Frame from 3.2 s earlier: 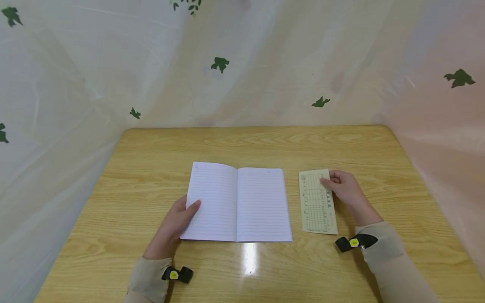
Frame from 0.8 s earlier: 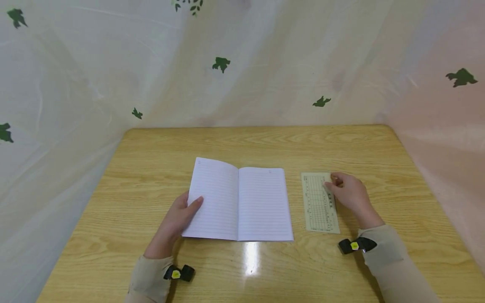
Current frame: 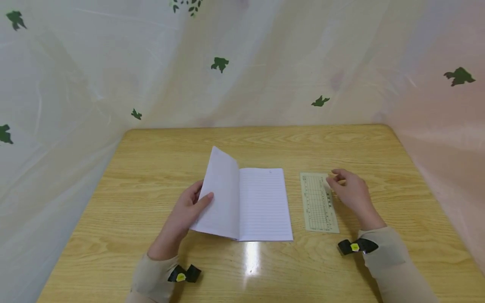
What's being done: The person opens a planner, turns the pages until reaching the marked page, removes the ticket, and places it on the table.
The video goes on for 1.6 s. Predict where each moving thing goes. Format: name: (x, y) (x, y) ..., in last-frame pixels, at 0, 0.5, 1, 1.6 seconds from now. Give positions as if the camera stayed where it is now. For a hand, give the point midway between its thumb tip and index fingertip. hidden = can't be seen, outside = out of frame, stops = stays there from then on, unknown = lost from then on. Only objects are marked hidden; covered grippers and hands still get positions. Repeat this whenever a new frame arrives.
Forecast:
white lined notebook: (244, 201) (262, 200) (264, 201) (265, 204)
left hand: (213, 187) (242, 192) (264, 218) (267, 227)

